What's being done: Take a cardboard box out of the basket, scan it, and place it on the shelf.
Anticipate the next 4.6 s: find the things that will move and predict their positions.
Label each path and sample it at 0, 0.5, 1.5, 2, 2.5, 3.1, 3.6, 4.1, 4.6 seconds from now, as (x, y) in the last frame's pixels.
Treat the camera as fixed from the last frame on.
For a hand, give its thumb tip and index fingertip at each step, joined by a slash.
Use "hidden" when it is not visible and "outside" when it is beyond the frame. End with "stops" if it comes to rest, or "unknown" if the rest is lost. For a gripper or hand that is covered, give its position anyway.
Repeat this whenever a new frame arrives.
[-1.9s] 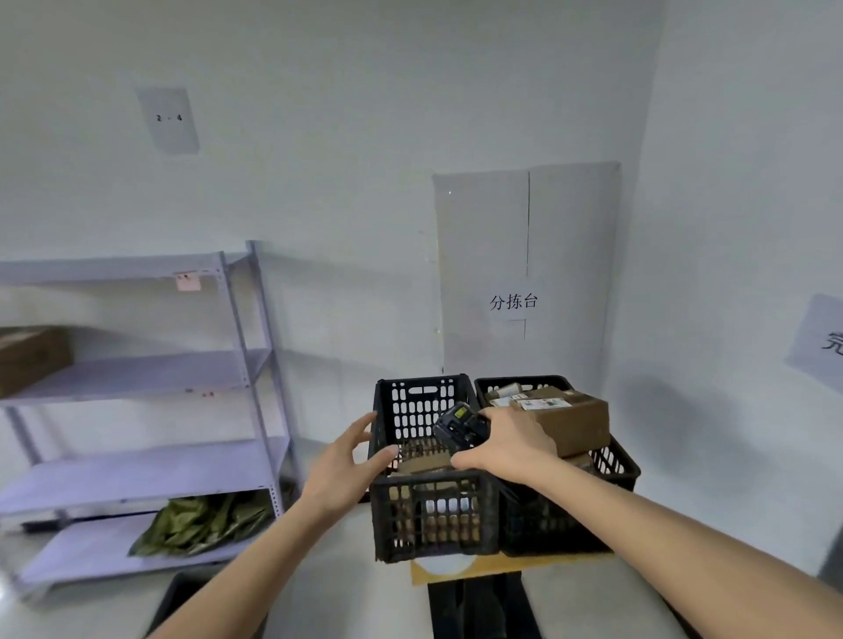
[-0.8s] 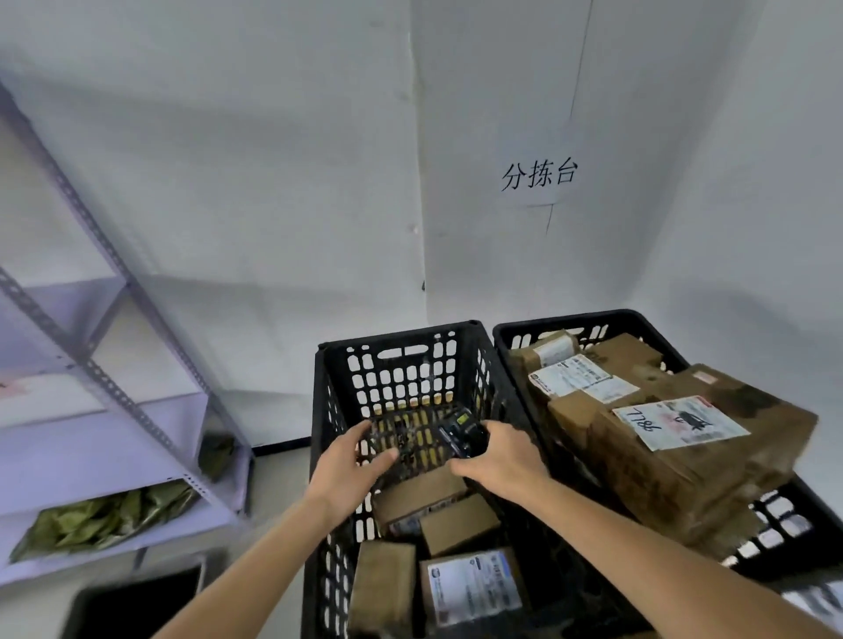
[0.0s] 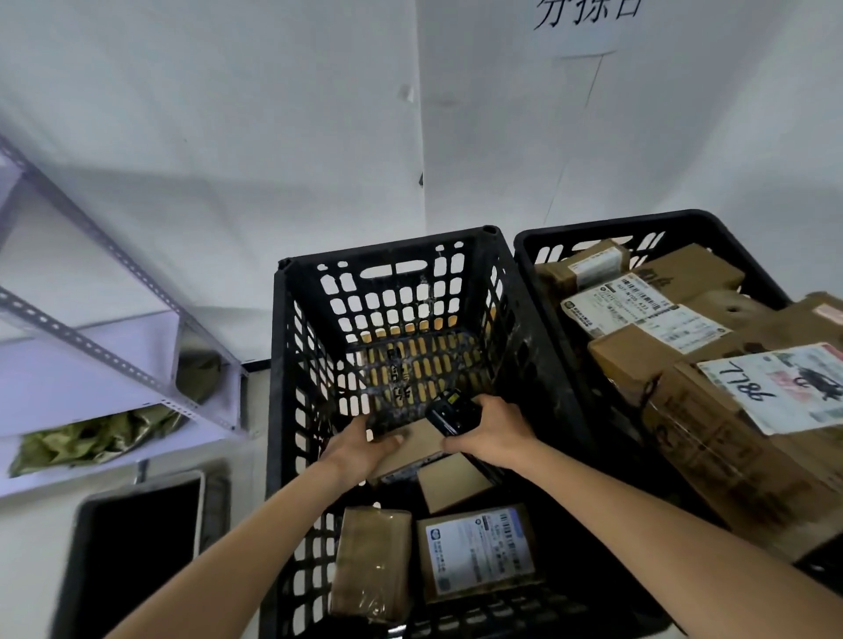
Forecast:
black handheld barcode scanner: (454, 416) (473, 400) hidden hidden hidden hidden hidden hidden hidden
flat cardboard box with red-marked label: (406, 449) (414, 427) hidden hidden hidden hidden hidden hidden hidden
left hand: (402, 431)/(374, 415) (390, 423)/(363, 403) unknown
right hand: (438, 447)/(470, 403) (448, 431)/(477, 395) unknown

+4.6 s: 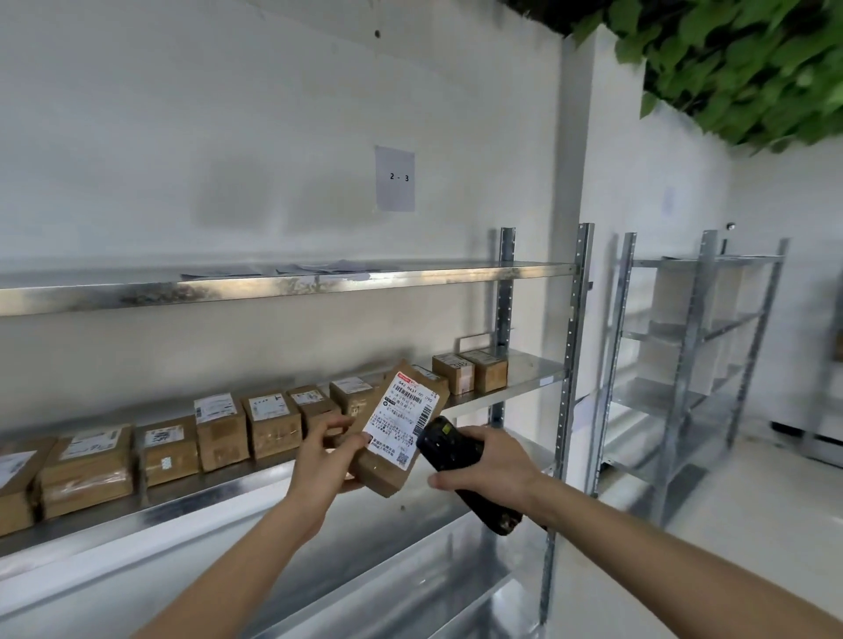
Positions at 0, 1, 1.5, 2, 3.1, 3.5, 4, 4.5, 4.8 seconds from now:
black handheld barcode scanner: (464, 468) (663, 399) (598, 377) (562, 371) (529, 364) (530, 363) (523, 351) (423, 430) (281, 614)
flat cardboard box with red-marked label: (398, 427) (622, 379) (569, 365) (539, 364) (516, 361) (514, 361) hidden hidden hidden
left hand: (366, 438)/(358, 420) (631, 394)/(599, 380) (573, 378)/(554, 368) (546, 380)/(532, 368) (524, 367)/(519, 361) (531, 374)/(527, 364) (504, 354)/(485, 347) (412, 448)/(350, 445) outside
right hand: (428, 486)/(442, 446) (646, 411)/(639, 390) (587, 384)/(582, 372) (555, 380)/(549, 368) (528, 370)/(520, 362) (529, 369)/(523, 361) (523, 361)/(512, 348) (432, 450)/(396, 424) outside/(244, 637)

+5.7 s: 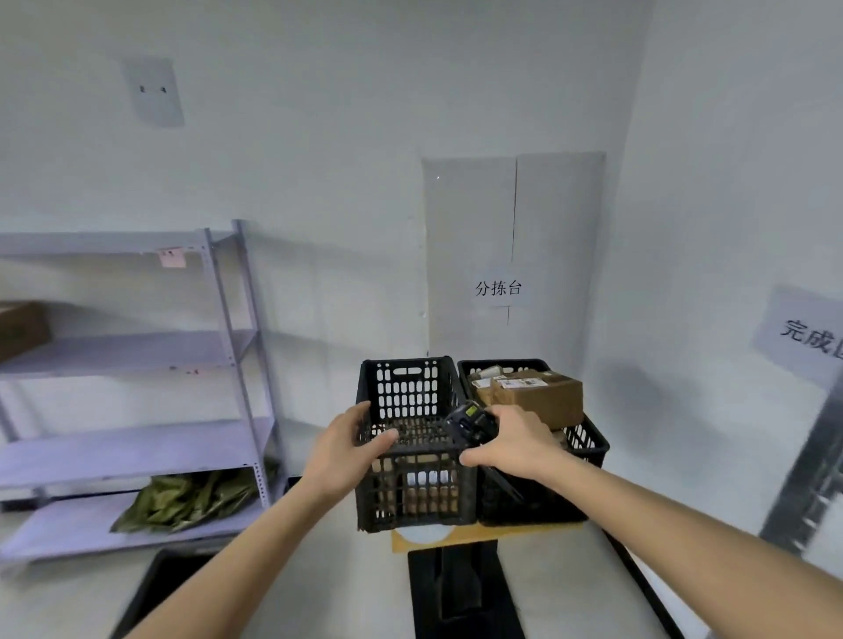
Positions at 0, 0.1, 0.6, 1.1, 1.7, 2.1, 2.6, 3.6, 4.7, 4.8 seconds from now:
black handheld barcode scanner: (476, 432) (459, 408) (434, 375) (432, 413) (435, 432) (434, 442) (434, 409) (473, 352) hidden hidden
small cardboard box with handwritten label: hidden hidden (424, 452) (424, 452) (424, 452) (421, 453) (414, 416) (443, 338) hidden hidden
left hand: (397, 428)/(369, 398) (390, 401)/(367, 378) (396, 376)/(383, 369) (405, 410)/(393, 405) (414, 431)/(403, 429) (418, 446)/(410, 453) (404, 416)/(400, 418) (434, 353)/(436, 329) unknown
right hand: (456, 461)/(475, 419) (442, 432)/(456, 406) (420, 389)/(436, 382) (420, 421)/(441, 416) (427, 440)/(442, 439) (425, 448)/(443, 446) (419, 414)/(438, 414) (450, 353)/(470, 345) unknown

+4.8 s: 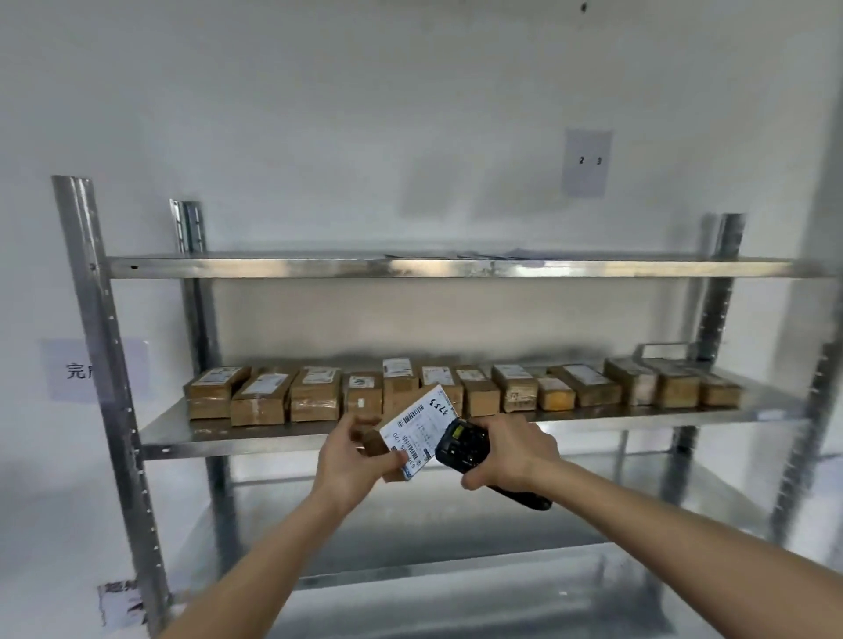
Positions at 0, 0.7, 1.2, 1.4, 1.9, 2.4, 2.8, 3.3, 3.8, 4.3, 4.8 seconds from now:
black handheld barcode scanner: (474, 453) (590, 463) (653, 476) (717, 495) outside outside outside (817, 405) (776, 390) (766, 387) (783, 380)
small cardboard box with handwritten label: (415, 433) (513, 415) (582, 429) (660, 447) outside outside (827, 395) (779, 388) (750, 377) (742, 375) (757, 373)
left hand: (406, 463)/(380, 429) (506, 442)/(477, 408) (583, 458)/(558, 421) (665, 475)/(630, 446) (842, 455)/(803, 442) outside (826, 410)/(811, 401) (784, 403)/(782, 393) (750, 388)/(746, 390) (742, 383)/(731, 380) (755, 374)/(730, 365)
right hand: (461, 484)/(465, 438) (571, 485)/(590, 452) (614, 484)/(631, 455) (678, 497)/(689, 471) outside outside outside (805, 409)/(790, 394) (775, 397)/(753, 381) (766, 394)/(745, 380) (779, 386)/(764, 371)

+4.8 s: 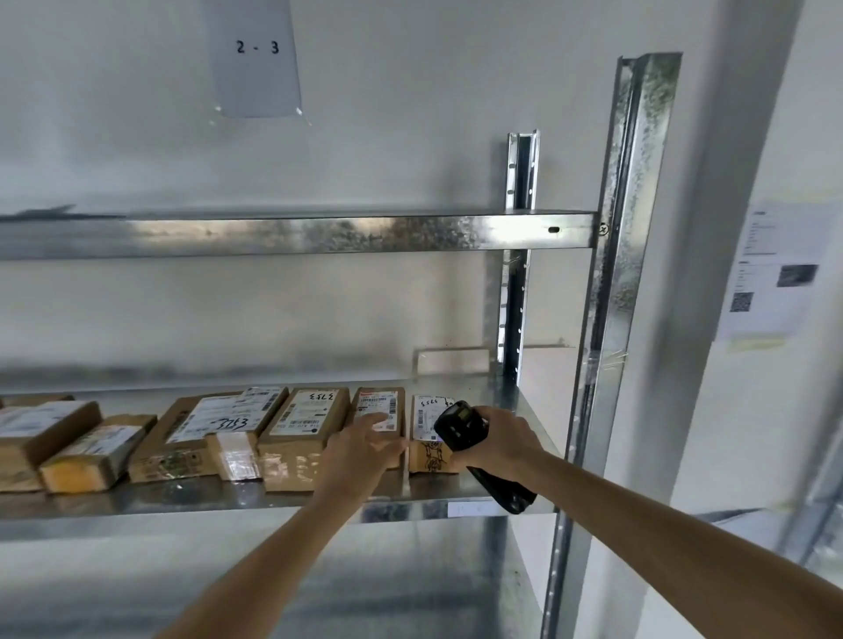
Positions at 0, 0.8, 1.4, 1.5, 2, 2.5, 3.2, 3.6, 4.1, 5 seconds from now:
black handheld barcode scanner: (477, 449) outside hidden hidden hidden hidden hidden hidden hidden hidden
left hand: (407, 439)/(388, 415) outside unknown
right hand: (453, 463)/(459, 425) outside unknown

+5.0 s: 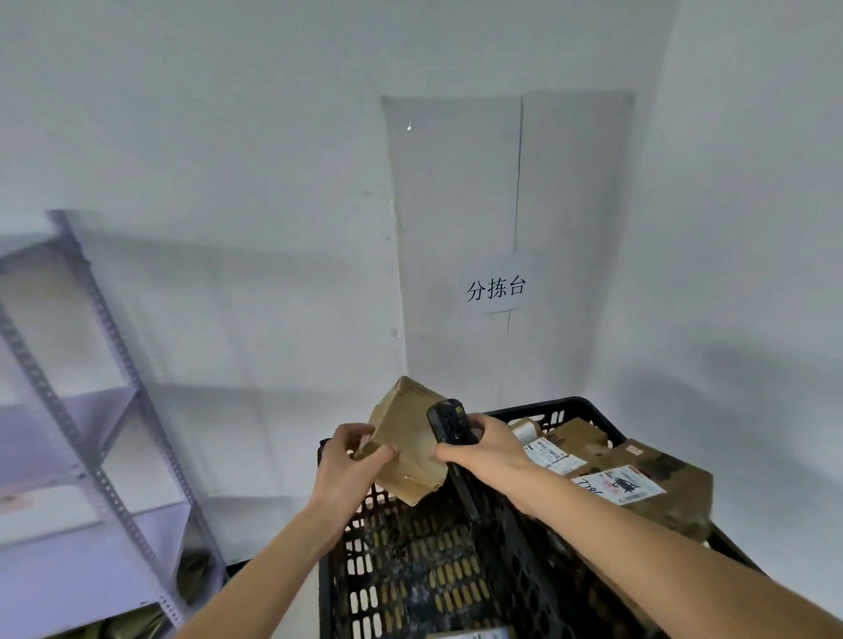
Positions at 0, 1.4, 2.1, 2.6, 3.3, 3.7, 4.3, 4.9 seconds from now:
black handheld barcode scanner: (456, 441) outside hidden hidden hidden hidden hidden hidden
tape-wrapped cardboard box: (407, 440) outside hidden hidden hidden hidden hidden hidden
left hand: (398, 447)/(379, 431) outside/(694, 528) unknown
right hand: (430, 453)/(448, 428) outside unknown

